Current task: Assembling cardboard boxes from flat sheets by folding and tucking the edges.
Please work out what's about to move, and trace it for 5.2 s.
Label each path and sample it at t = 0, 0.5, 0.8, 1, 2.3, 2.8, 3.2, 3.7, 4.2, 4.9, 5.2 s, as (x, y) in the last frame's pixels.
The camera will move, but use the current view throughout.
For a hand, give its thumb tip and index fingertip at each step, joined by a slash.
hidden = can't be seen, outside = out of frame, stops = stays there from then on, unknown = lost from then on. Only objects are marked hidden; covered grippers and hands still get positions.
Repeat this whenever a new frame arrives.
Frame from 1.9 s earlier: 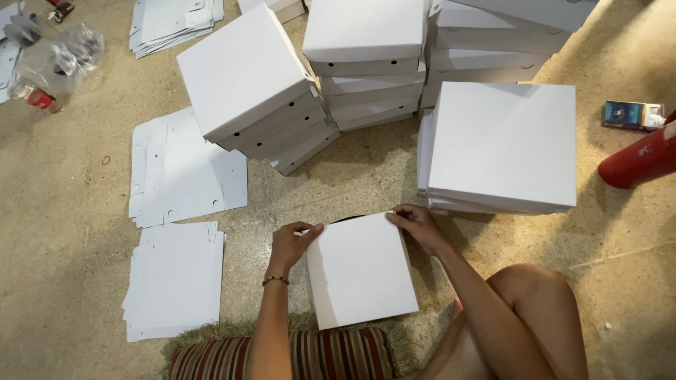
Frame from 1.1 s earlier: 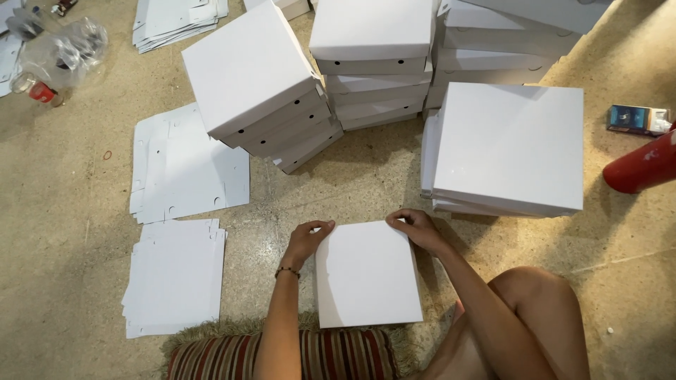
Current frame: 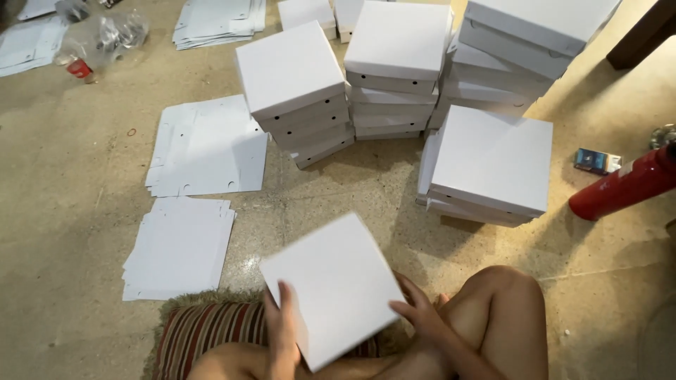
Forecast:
assembled white cardboard box: (333, 288) (494, 161) (499, 144) (491, 168) stops
small cardboard lid sheet: (180, 249) (180, 249) (180, 249) (180, 249) (182, 241) (177, 258) (323, 265) (343, 260) (356, 255) (359, 247) (361, 246)
left hand: (283, 286)/(279, 283) (256, 289)/(263, 274) (281, 280)/(273, 273) (302, 291)/(290, 283) (237, 273)/(237, 268) (234, 287)/(218, 284) (278, 281)/(257, 276) (317, 286)/(292, 276) (383, 289)/(381, 285) (392, 285)/(387, 278) (387, 284)/(387, 280)
right hand: (392, 306)/(390, 274) (567, 185)/(562, 185) (580, 188)/(586, 192) (530, 203)/(535, 196) (238, 267)/(234, 264) (218, 208)/(228, 205) (417, 214)/(411, 223) (388, 288)/(386, 277) (395, 285)/(398, 266) (393, 290)/(392, 282) (393, 291)/(395, 285)

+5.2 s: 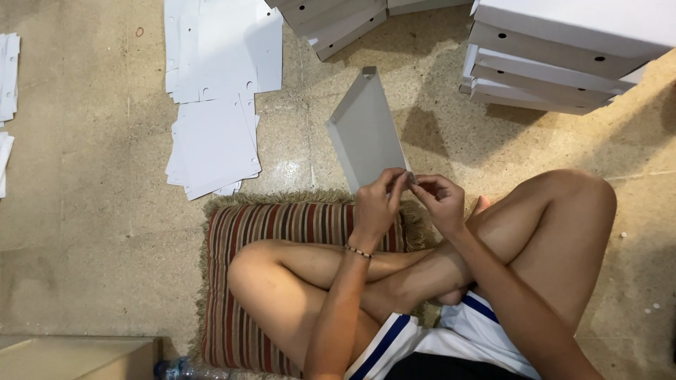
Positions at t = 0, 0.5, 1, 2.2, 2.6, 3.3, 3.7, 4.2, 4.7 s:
small cardboard lid sheet: (368, 131) (371, 131) (370, 134) (366, 128) (353, 113) (386, 152) (382, 150) stops
left hand: (403, 178)/(404, 174) (399, 177)/(406, 172) (404, 181)/(407, 177) (417, 182)/(421, 172) (384, 160)/(379, 161) (414, 221)/(408, 207) (402, 203)/(400, 204) (396, 191)/(395, 189) (400, 187)/(401, 188)
right hand: (413, 187)/(415, 182) (416, 180)/(413, 178) (415, 181)/(411, 178) (422, 195)/(422, 172) (389, 209)/(411, 171) (423, 175)/(424, 172) (413, 188)/(415, 184) (410, 192)/(409, 192) (408, 192)/(408, 193)

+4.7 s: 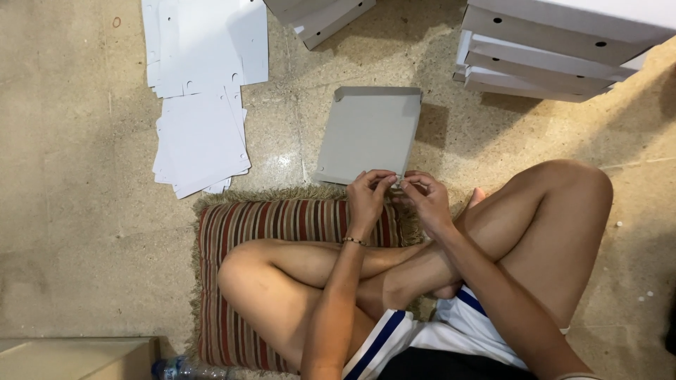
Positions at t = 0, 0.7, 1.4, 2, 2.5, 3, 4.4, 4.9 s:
small cardboard lid sheet: (371, 134) (366, 132) (373, 132) (393, 139) (393, 119) (387, 115) (364, 129) (362, 134)
left hand: (392, 176)/(393, 178) (397, 180)/(397, 176) (408, 174)/(406, 154) (356, 188)/(359, 187) (393, 181)/(392, 172) (399, 177)/(402, 175) (402, 174)/(404, 170) (403, 175)/(406, 170)
right hand: (400, 181)/(399, 182) (399, 183)/(399, 182) (412, 167)/(428, 153) (453, 146)/(462, 140) (402, 185)/(405, 167) (402, 185)/(408, 177) (414, 176)/(414, 173) (414, 177)/(414, 172)

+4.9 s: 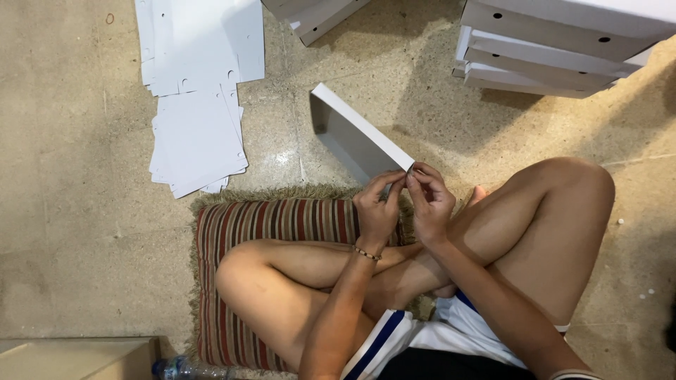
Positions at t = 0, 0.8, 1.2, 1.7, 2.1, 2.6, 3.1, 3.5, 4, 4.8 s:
small cardboard lid sheet: (359, 134) (390, 122) (410, 124) (391, 119) (379, 121) (378, 121) (377, 121) (376, 124) (372, 128) (382, 137)
left hand: (401, 176)/(404, 171) (385, 187)/(397, 164) (379, 198)/(375, 178) (386, 181)/(384, 177) (383, 179)/(384, 173) (383, 180)/(385, 173) (384, 180)/(383, 172) (385, 184)/(387, 177) (388, 184)/(388, 177) (375, 203)/(379, 197)
right hand: (412, 179)/(412, 174) (428, 160)/(451, 152) (458, 142)/(467, 146) (397, 177)/(399, 179) (397, 179)/(395, 180) (395, 181)/(393, 184) (391, 181)/(389, 183) (390, 181)/(389, 182) (392, 181)/(390, 181) (416, 167)/(419, 168)

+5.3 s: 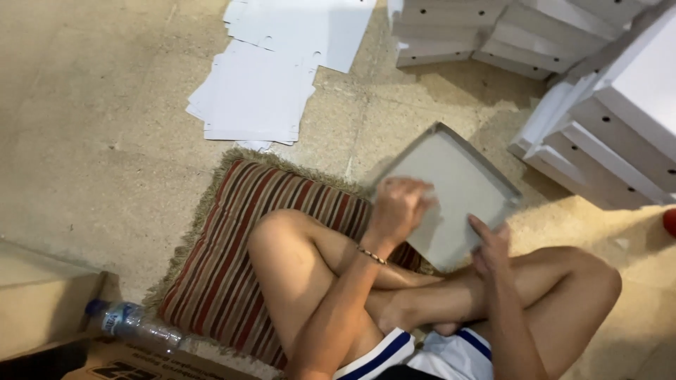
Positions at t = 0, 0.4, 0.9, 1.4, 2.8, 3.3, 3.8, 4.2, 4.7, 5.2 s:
small cardboard lid sheet: (448, 195) (474, 222) (518, 179) (456, 133) stops
large cardboard sheet with holes: (304, 25) (304, 25) (304, 25) (304, 25) outside outside outside (426, 102) (428, 159) (449, 154)
left hand: (435, 200)/(433, 185) (405, 162)/(404, 152) (374, 173)/(356, 147) (348, 187)/(339, 170) (372, 190)/(359, 189) (366, 182)/(355, 181) (320, 142)/(283, 127) (357, 183)/(332, 151) (380, 212)/(360, 183) (403, 213)/(403, 197)
right hand: (472, 216)/(489, 213) (493, 251)/(499, 239) (523, 231)/(540, 208) (412, 243)/(411, 233) (337, 61)/(337, 46) outside outside (540, 186)/(538, 178) (491, 225)/(497, 212) (436, 228)/(472, 208)

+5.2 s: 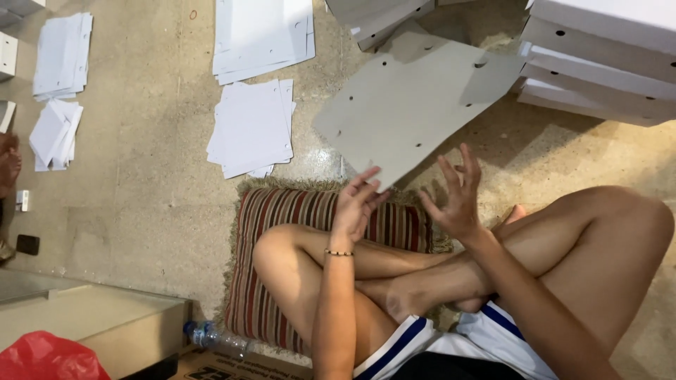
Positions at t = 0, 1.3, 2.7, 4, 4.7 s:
large cardboard sheet with holes: (414, 109) (434, 112) (383, 141) (368, 140) (377, 149)
left hand: (375, 183)/(376, 168) (394, 182)/(397, 189) (428, 189)/(424, 202) (430, 201)/(428, 175) (350, 158)/(325, 142)
right hand: (419, 187)/(437, 153) (383, 230)/(430, 177) (437, 186)/(435, 188) (431, 186)/(440, 163) (405, 204)/(429, 151)

